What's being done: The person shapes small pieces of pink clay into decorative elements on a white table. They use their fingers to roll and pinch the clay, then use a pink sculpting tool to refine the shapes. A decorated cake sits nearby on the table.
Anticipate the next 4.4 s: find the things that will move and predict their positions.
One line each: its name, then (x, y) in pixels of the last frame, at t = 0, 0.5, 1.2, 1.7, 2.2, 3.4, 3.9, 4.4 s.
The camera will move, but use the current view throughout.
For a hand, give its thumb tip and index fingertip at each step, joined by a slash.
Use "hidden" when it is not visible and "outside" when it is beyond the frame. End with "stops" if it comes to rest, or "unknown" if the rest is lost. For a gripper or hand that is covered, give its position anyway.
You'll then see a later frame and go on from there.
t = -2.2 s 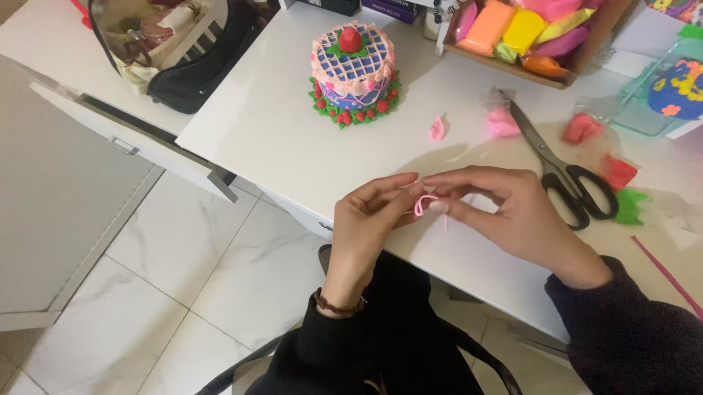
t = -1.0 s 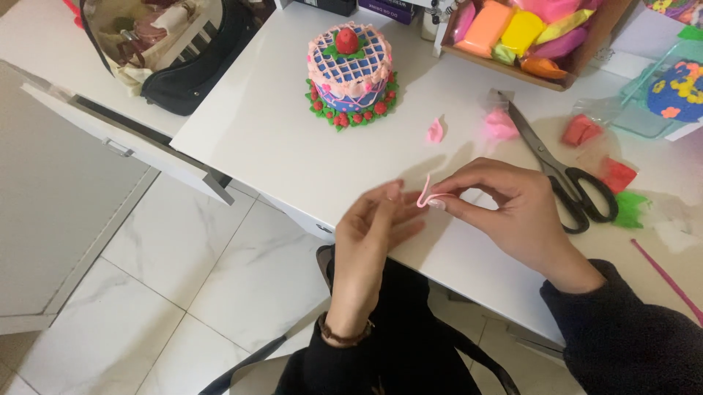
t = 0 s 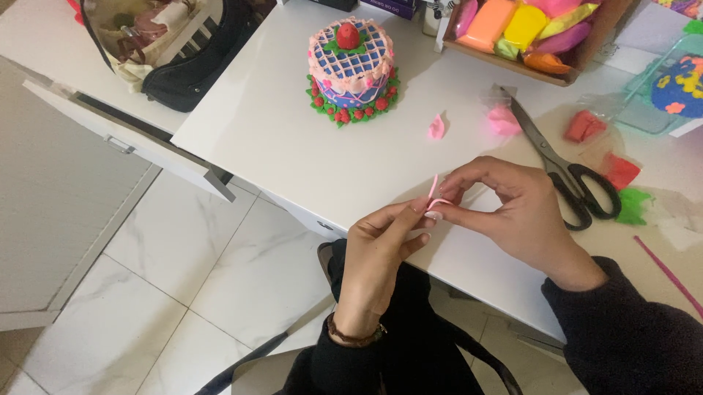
thin pink clay strip: (435, 199) (436, 199) (437, 199) (439, 197) (431, 193) (424, 197) (386, 193) (373, 188)
left hand: (416, 206)/(428, 201) (419, 206)/(431, 207) (420, 204)/(432, 210) (423, 204)/(434, 205) (420, 200)/(427, 201) (421, 204)/(422, 201) (389, 196)/(378, 201) (377, 221)/(355, 198)
right hand: (434, 210)/(441, 192) (434, 206)/(440, 192) (435, 207)/(441, 190) (438, 207)/(444, 194) (438, 203)/(439, 195) (431, 213)/(426, 193) (393, 193)/(387, 182) (387, 184)/(378, 180)

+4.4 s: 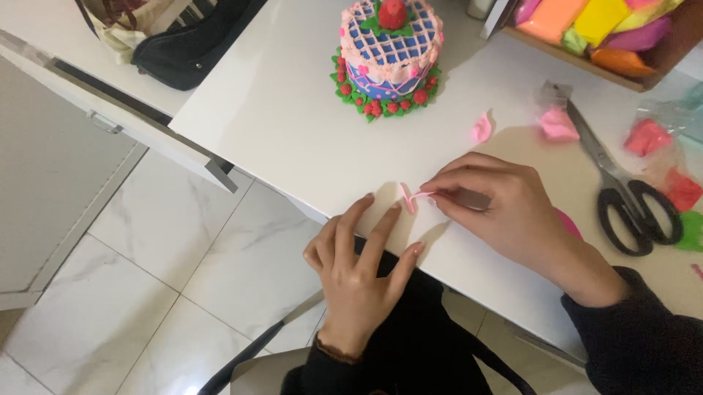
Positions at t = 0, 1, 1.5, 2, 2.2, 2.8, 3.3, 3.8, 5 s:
left hand: (421, 238)/(395, 209) (437, 235)/(415, 181) (441, 234)/(416, 184) (441, 232)/(419, 186) (440, 229)/(418, 186) (438, 229)/(422, 191) (439, 228)/(423, 191) (437, 241)/(406, 191) (452, 264)/(402, 191)
right hand: (432, 194)/(422, 188) (442, 196)/(434, 173) (437, 193)/(435, 170) (433, 202)/(430, 176) (431, 201)/(424, 179) (428, 209)/(426, 177) (427, 212)/(424, 181) (449, 228)/(444, 208) (433, 225)/(436, 197)

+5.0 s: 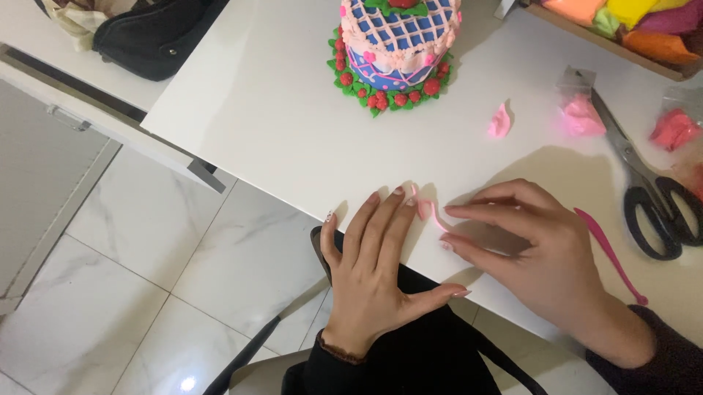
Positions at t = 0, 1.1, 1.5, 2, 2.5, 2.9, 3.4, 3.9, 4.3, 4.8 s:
left hand: (470, 285)/(411, 202) (469, 287)/(436, 209) (469, 289)/(435, 209) (469, 287)/(437, 208) (468, 287)/(435, 210) (468, 286)/(414, 202) (471, 286)/(418, 206) (476, 278)/(426, 198) (477, 275)/(431, 202) (477, 279)/(432, 204)
right hand: (445, 238)/(449, 207) (466, 218)/(454, 216) (467, 218)/(460, 210) (454, 192)/(439, 181) (436, 183)/(418, 182) (443, 177)/(428, 165) (454, 253)/(452, 202) (464, 248)/(444, 202) stops

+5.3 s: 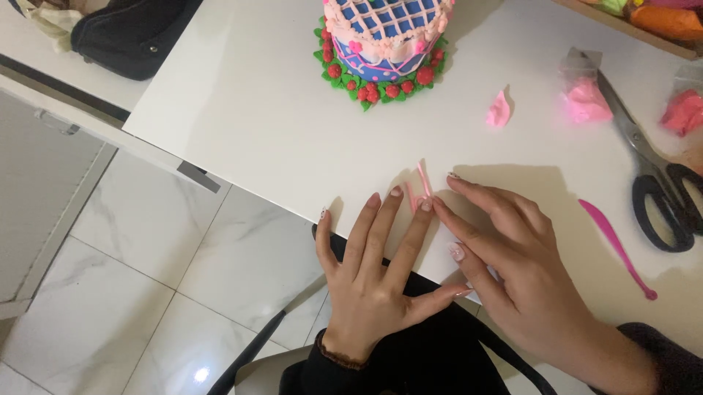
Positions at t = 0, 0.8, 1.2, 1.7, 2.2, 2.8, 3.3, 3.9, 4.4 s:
thin pink clay strip: (423, 191) (425, 192) (424, 189) (420, 197) (422, 197) (433, 205) (440, 202) (470, 219) (516, 265)
left hand: (472, 277)/(428, 207) (483, 283)/(426, 199) (489, 287)/(426, 197) (442, 216)/(403, 188) (431, 214)/(395, 181) (450, 229)/(392, 192) (439, 219)/(429, 205) (459, 227)/(453, 214) (515, 255)/(521, 264)
right hand: (462, 244)/(434, 202) (462, 241)/(436, 198) (460, 244)/(434, 202) (450, 181)/(414, 150) (450, 177)/(415, 141) (481, 203)/(472, 193) (479, 197)/(472, 161) (500, 250)/(483, 184) (549, 309)/(559, 273)

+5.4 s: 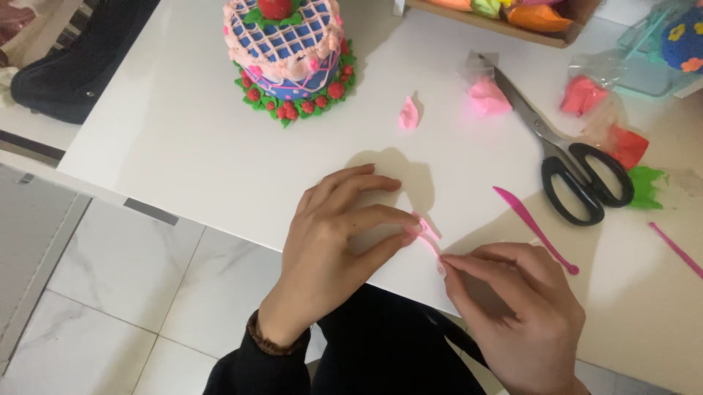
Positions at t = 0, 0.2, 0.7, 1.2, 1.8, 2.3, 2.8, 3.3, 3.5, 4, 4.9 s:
left hand: (409, 235)/(417, 225) (406, 233)/(411, 229) (404, 223)/(416, 214) (407, 223)/(415, 198) (462, 289)/(434, 218) (461, 290)/(436, 219) (461, 290)/(440, 225) (459, 288)/(434, 223) (460, 290)/(435, 222) (447, 295)/(403, 225) (443, 316)/(404, 250)
right hand: (447, 259)/(451, 255) (441, 265)/(445, 260) (449, 243)/(444, 227) (442, 237)/(444, 227) (448, 235)/(449, 225) (463, 255)/(476, 248) (472, 262)/(486, 279) (471, 264)/(486, 285) (470, 264)/(487, 280) (469, 263)/(496, 275) (450, 265)/(444, 264)

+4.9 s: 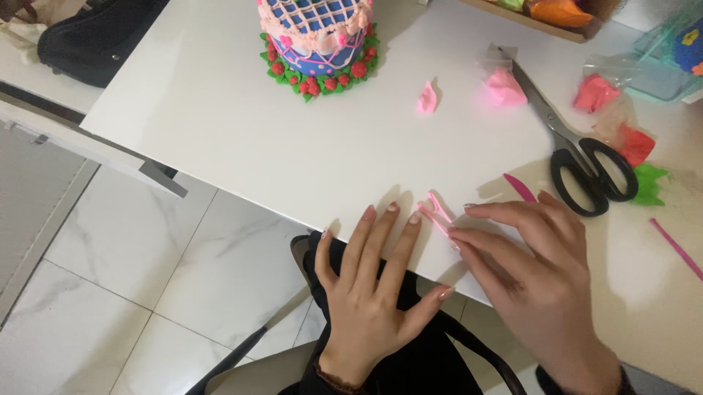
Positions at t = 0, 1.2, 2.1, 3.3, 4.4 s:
left hand: (450, 282)/(416, 219) (456, 276)/(427, 214) (454, 284)/(427, 215) (455, 287)/(432, 226) (461, 281)/(429, 219)
right hand: (460, 235)/(454, 233) (502, 228)/(487, 213) (468, 281)/(485, 293) (459, 270)/(461, 262) (472, 265)/(478, 258)

